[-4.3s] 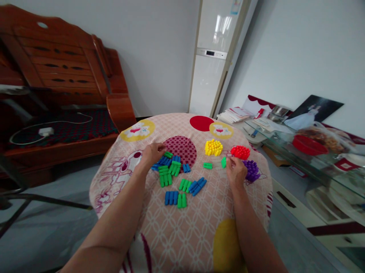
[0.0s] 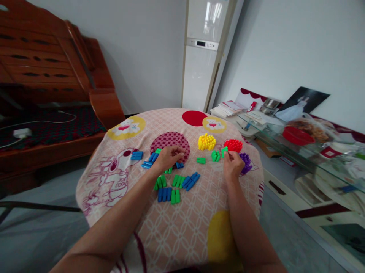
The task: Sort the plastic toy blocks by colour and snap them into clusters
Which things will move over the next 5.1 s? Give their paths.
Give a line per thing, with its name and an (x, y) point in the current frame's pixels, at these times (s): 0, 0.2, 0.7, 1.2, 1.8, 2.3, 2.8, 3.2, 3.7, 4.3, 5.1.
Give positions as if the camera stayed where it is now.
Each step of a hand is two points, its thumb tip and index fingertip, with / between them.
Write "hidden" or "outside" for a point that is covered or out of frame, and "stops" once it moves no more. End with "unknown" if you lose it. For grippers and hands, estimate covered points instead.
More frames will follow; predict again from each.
green toy block: (168, 171) (168, 171) (168, 171) (168, 171) (172, 167) (187, 159) (200, 157) (211, 154) stops
green toy block: (161, 182) (161, 182) (161, 182) (161, 182) (161, 182) (161, 182) (161, 182) (161, 182) (161, 182) (160, 187) (186, 166)
left hand: (185, 154)/(185, 154) (181, 152)/(180, 151) (171, 153)/(171, 152) (167, 165)/(170, 162) (172, 167)/(173, 165) (186, 162)/(184, 158) (187, 161)/(188, 157) (172, 161)/(173, 164) (163, 178)/(168, 177) (168, 185)/(170, 180) (190, 160)/(186, 159)
right hand: (227, 151)/(226, 153) (224, 153)/(223, 155) (225, 153)/(223, 157) (218, 153)/(217, 159) (210, 156)/(208, 161) (193, 164)/(193, 167) (204, 160)/(205, 165) (212, 157)/(214, 160) (212, 157)/(213, 160) (201, 161)/(202, 167) (189, 167)/(190, 166)

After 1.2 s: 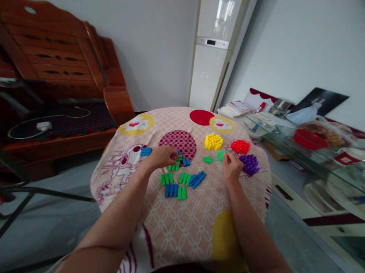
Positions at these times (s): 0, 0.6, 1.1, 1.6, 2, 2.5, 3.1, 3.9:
green toy block: (174, 167) (180, 164) (195, 157) (208, 155) (218, 154) stops
green toy block: (167, 179) (167, 179) (167, 179) (167, 179) (167, 179) (167, 179) (168, 182) (194, 163)
left hand: (174, 162)/(177, 159) (179, 164)/(180, 163) (193, 159)/(191, 156) (194, 159)/(195, 155) (180, 159)/(180, 161) (170, 174)/(174, 174) (174, 181)/(176, 176) (197, 158)/(193, 157)
right hand: (226, 153)/(223, 159) (217, 155)/(215, 160) (199, 162)/(199, 165) (211, 159)/(211, 164) (219, 157)/(220, 159) (219, 156)/(219, 160) (207, 160)/(208, 166) (196, 165)/(197, 164)

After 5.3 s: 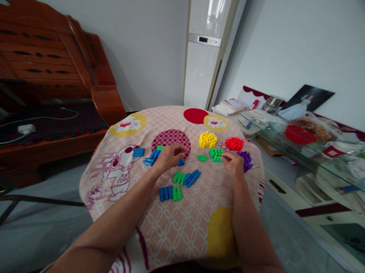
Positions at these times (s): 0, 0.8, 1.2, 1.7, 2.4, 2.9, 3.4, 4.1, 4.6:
green toy block: (179, 178) (188, 157) (195, 158) (215, 152) (212, 153) hidden hidden hidden hidden
small green toy block: (160, 148) (160, 148) (160, 148) (160, 148) (160, 148) (160, 148) (185, 153) (229, 151) (220, 155)
left hand: (184, 155)/(187, 153) (186, 159)/(185, 155) (193, 163)/(190, 158) (192, 161)/(191, 157) (184, 153)/(184, 152) (162, 146)/(164, 145) (183, 154)/(183, 151) (190, 157)/(191, 153) (188, 158)/(190, 154)
right hand: (223, 157)/(221, 157) (193, 163)/(193, 166) (197, 158)/(197, 159) (219, 151)/(219, 147) (211, 153)/(209, 155) (208, 154)/(206, 157) (199, 157)/(197, 156) (231, 151)/(230, 151) (222, 161)/(219, 160)

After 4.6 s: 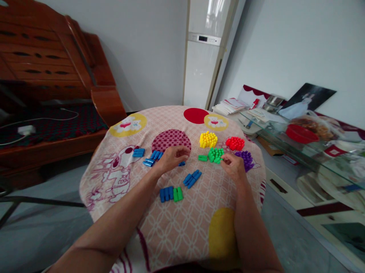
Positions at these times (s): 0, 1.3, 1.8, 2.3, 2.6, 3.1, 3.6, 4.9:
small green toy block: (178, 194) (190, 162) (191, 164) (208, 155) (230, 154) (223, 157) hidden hidden
left hand: (189, 158)/(190, 155) (188, 162)/(186, 160) (192, 162)/(188, 161) (194, 160)/(191, 158) (192, 158)/(190, 158) (188, 155)/(187, 155) (195, 159)/(199, 156) (204, 161)/(207, 155)
right hand: (222, 161)/(220, 160) (198, 163)/(197, 165) (191, 166)/(190, 163) (206, 159)/(207, 154) (229, 157)/(229, 152) (224, 161)/(222, 158) (235, 152)/(232, 154) (230, 153)/(227, 156)

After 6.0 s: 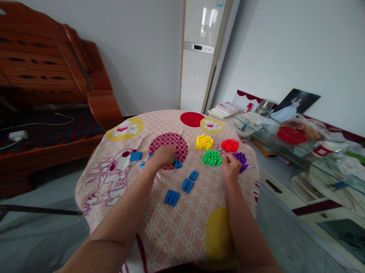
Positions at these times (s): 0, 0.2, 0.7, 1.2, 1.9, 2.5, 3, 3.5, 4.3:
small green toy block: (173, 160) (180, 155) (209, 159) (209, 158) hidden hidden hidden hidden hidden
blue toy block: (188, 185) (188, 185) (188, 185) (188, 185) (188, 185) (188, 185) (188, 185) (189, 188) (223, 173)
left hand: (171, 159)/(174, 158) (179, 159)/(180, 156) (207, 164)/(208, 163) (207, 163)/(210, 162) (168, 161)/(169, 162) (168, 162)/(171, 162) stops
right hand: (225, 155)/(222, 158) (225, 155)/(222, 158) (226, 155)/(223, 158) (225, 155)/(222, 158) (224, 155)/(221, 158) (201, 178)/(199, 183) (193, 183)/(189, 175) (191, 188)/(190, 184) (224, 176)/(224, 178)

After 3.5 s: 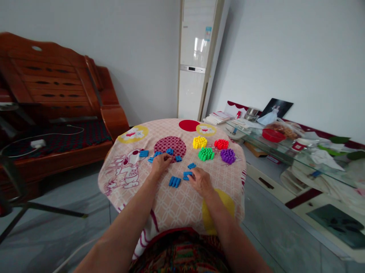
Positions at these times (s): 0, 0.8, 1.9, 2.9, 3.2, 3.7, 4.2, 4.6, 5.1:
blue toy block: (188, 175) (215, 165) (216, 166) stops
blue toy block: (175, 182) (175, 182) (178, 182) (210, 168) (213, 168) stops
blue toy block: (144, 153) (144, 153) (144, 153) (144, 153) (144, 153) (144, 153) (144, 153) (144, 153) (164, 158)
small blue toy block: (169, 151) (169, 151) (169, 151) (169, 151) (169, 151) (169, 151) (169, 151) (172, 152) (176, 156)
left hand: (171, 159)/(172, 159) (170, 159)/(172, 159) (180, 183)/(182, 178) (211, 174)/(212, 164) (214, 175)/(214, 162) (215, 172)/(215, 160) (190, 157)/(192, 150) (172, 154)/(171, 149) (152, 150)/(150, 146)
right hand: (189, 176)/(188, 173) (216, 167)/(217, 169) (226, 164)/(221, 169) stops

